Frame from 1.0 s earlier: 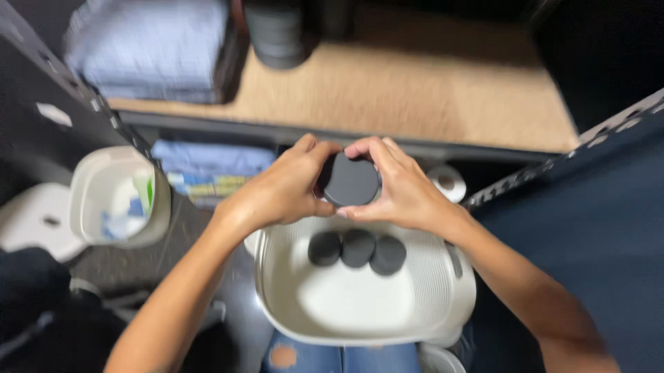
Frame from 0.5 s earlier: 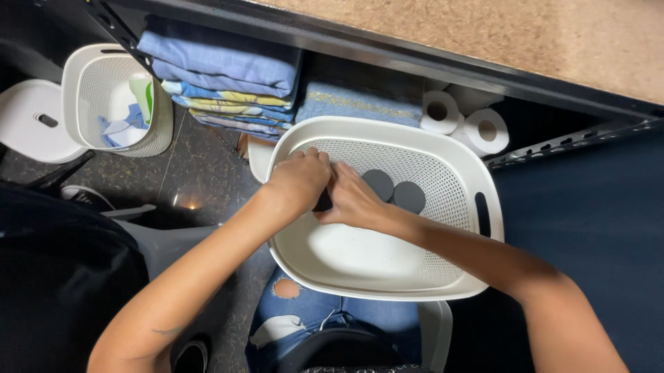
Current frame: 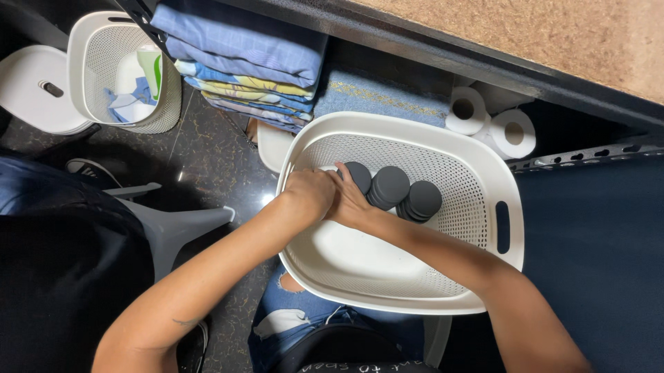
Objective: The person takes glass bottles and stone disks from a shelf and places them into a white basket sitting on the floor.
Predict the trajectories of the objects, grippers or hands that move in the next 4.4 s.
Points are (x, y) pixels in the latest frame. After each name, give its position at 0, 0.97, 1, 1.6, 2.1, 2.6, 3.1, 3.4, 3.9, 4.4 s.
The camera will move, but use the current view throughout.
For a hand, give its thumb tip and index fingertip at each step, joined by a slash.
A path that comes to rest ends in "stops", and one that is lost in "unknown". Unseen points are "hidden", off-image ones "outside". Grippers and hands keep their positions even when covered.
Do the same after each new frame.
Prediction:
dark gray stone disk: (334, 197) (322, 204) (322, 204) (322, 204) (322, 204) (322, 204) hidden hidden hidden hidden
dark gray stone disk: hidden outside outside outside outside (481, 78) (361, 200) (343, 204) (333, 205) (330, 217)
left hand: (323, 187)/(323, 184) outside outside outside outside (398, 140)/outside (333, 211)/(342, 169) (332, 200)/(331, 171) (319, 195)/(322, 175) (332, 182)/(337, 172)
right hand: (312, 211)/(313, 187) (400, 52)/(403, 28) (404, 22)/outside outside outside (419, 134)/(451, 11) (348, 220)/(352, 171) (327, 217)/(334, 177) (321, 218)/(331, 183) (337, 207)/(339, 173)

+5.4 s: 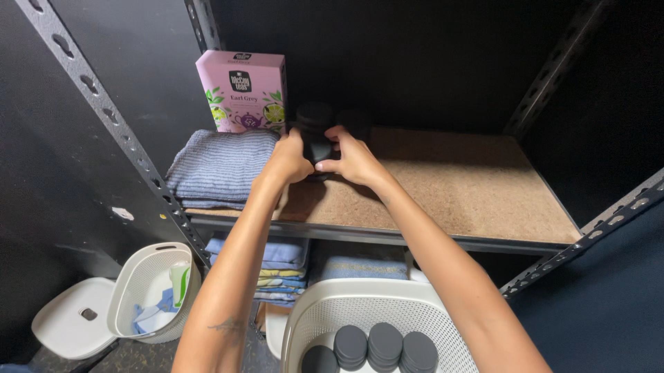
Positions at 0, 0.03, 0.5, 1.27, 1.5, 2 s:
dark gray stone disk: (316, 147) (316, 146) (318, 152) (348, 323) (342, 351) (332, 367)
left hand: (314, 172)/(299, 137) (313, 172)/(299, 137) (314, 179)/(303, 136) (338, 357)/(338, 302) outside/(329, 330) (324, 363)/(324, 347)
right hand: (318, 168)/(326, 135) (317, 168)/(325, 134) (320, 173)/(328, 132) (354, 353)/(342, 298) outside/(337, 330) outside/(327, 347)

